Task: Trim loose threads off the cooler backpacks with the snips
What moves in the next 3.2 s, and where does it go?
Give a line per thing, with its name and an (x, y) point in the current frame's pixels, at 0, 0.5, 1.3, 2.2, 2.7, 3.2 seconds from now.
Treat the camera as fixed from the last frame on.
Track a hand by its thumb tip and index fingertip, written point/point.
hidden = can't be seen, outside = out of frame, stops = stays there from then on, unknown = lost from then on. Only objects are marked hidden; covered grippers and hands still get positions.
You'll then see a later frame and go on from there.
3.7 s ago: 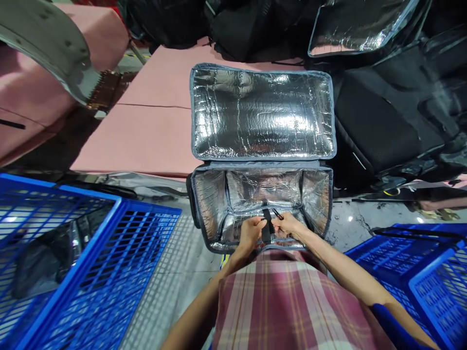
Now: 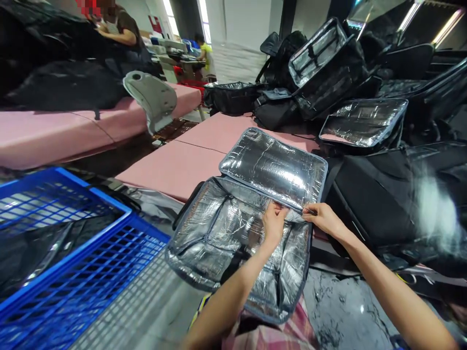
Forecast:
black cooler backpack with silver lining: (253, 216) (247, 217) (249, 221) (245, 222) (247, 220) (251, 216)
small black thread snips: (309, 212) hidden hidden hidden hidden (268, 205)
left hand: (285, 210)/(282, 213) (271, 219)/(273, 224) (255, 204)/(255, 202) (250, 201)/(254, 202) (252, 203)/(254, 208) (248, 203)/(250, 202)
right hand: (304, 217)/(306, 220) (293, 213)/(288, 210) (268, 204)/(263, 198) (263, 200)/(257, 195) (265, 203)/(260, 198) (271, 208)/(270, 201)

